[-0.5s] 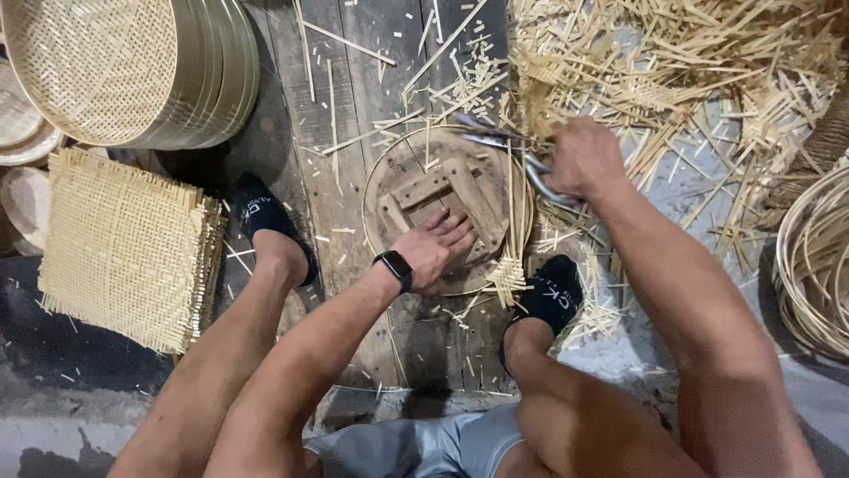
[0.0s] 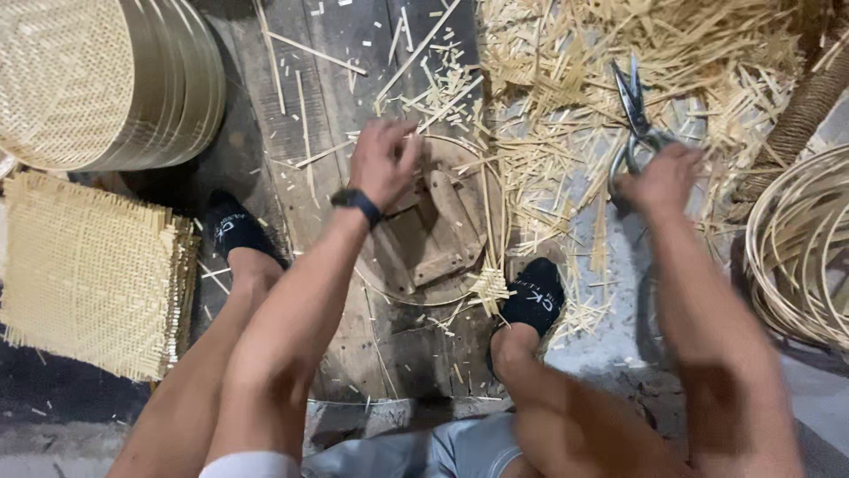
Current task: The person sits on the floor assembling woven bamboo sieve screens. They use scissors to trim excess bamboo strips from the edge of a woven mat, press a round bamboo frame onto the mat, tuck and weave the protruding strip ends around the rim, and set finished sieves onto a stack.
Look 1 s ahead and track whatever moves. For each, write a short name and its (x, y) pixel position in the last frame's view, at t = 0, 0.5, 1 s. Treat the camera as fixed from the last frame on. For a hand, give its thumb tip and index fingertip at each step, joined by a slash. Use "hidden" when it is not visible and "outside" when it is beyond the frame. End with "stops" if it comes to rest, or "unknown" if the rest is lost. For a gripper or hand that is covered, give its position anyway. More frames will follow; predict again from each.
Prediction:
left hand: (427, 143)/(420, 138) (451, 144)/(435, 139) (362, 174)/(357, 172)
right hand: (605, 170)/(658, 149) (497, 215)/(503, 216) (574, 185)/(577, 171)

